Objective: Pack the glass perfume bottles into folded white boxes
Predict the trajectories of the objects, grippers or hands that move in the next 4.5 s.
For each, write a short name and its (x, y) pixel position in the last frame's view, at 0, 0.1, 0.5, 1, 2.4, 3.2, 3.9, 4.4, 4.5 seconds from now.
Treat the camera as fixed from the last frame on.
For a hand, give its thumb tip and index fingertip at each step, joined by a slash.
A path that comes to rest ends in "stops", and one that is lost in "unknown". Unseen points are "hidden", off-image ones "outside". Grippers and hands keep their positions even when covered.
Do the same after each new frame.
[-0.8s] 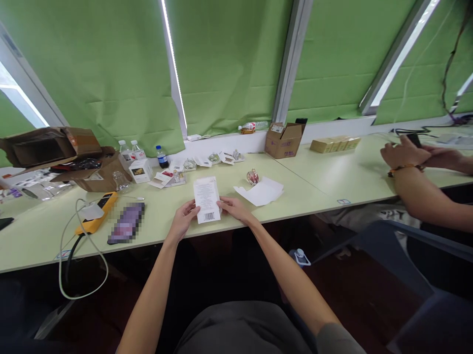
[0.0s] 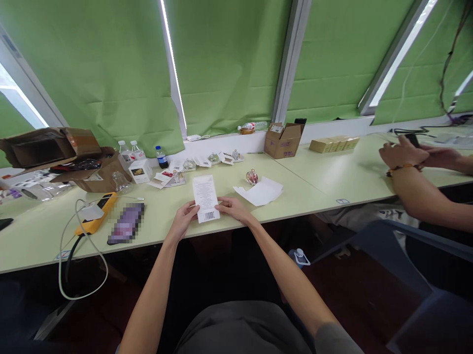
white perfume carton with pink flower picture: (206, 199) (207, 199) (205, 201) (201, 202) (200, 198) (208, 212) (205, 214) (201, 206) (199, 204)
left hand: (200, 208)/(201, 202) (200, 209)/(201, 202) (201, 208)/(205, 201) (197, 206)/(198, 197) (194, 205)/(195, 199) (200, 212)/(197, 195) (198, 216)/(196, 196) (194, 204)/(184, 193) (193, 203)/(184, 193)
right hand: (216, 207)/(212, 200) (217, 206)/(212, 201) (218, 206)/(214, 212) (214, 206)/(210, 206) (209, 206)/(205, 198) (211, 207)/(212, 194) (210, 208)/(213, 195) (209, 210)/(212, 188) (208, 211)/(210, 189)

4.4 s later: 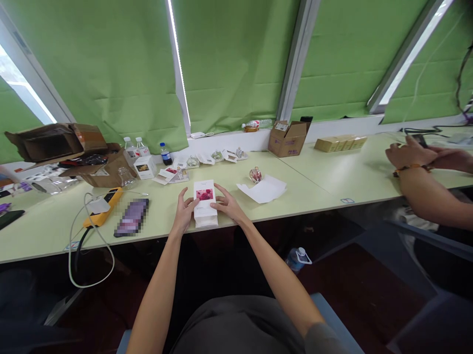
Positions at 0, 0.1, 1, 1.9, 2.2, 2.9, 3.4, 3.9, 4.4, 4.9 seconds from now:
white perfume carton with pink flower picture: (205, 202) (203, 199) (199, 198) (202, 198) (204, 196) (203, 196) (210, 193) stops
left hand: (199, 200)/(189, 189) (197, 198)/(188, 189) (191, 196)/(191, 191) (194, 197)/(188, 190) (199, 202)/(191, 188) (197, 201)/(189, 190) (201, 204)/(197, 189) stops
right hand: (213, 206)/(216, 185) (213, 207)/(214, 185) (211, 216)/(209, 191) unknown

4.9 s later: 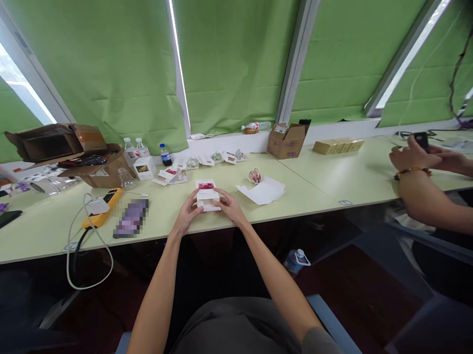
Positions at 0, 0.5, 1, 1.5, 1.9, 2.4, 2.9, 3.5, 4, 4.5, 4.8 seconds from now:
right hand: (215, 203)/(214, 189) (217, 200)/(213, 188) (212, 207)/(211, 191) (212, 207)/(209, 196) (212, 208)/(209, 196) (212, 207)/(209, 195) (213, 206)/(208, 199) (212, 208)/(209, 202) (213, 206)/(210, 198) stops

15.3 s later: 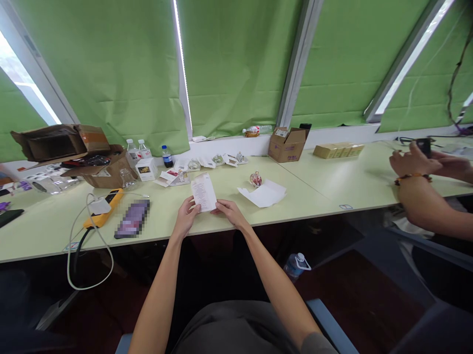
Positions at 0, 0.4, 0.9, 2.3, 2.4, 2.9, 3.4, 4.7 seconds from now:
white perfume carton with pink flower picture: (204, 193) (206, 195) (209, 198) (209, 202) (209, 202) (210, 203) (209, 204) (205, 201)
right hand: (217, 204)/(209, 203) (218, 201)/(214, 197) (219, 202)/(217, 195) (219, 203)/(219, 189) (218, 203)/(220, 189) (219, 203)/(219, 189) (219, 203)/(217, 192) (216, 205)/(213, 199)

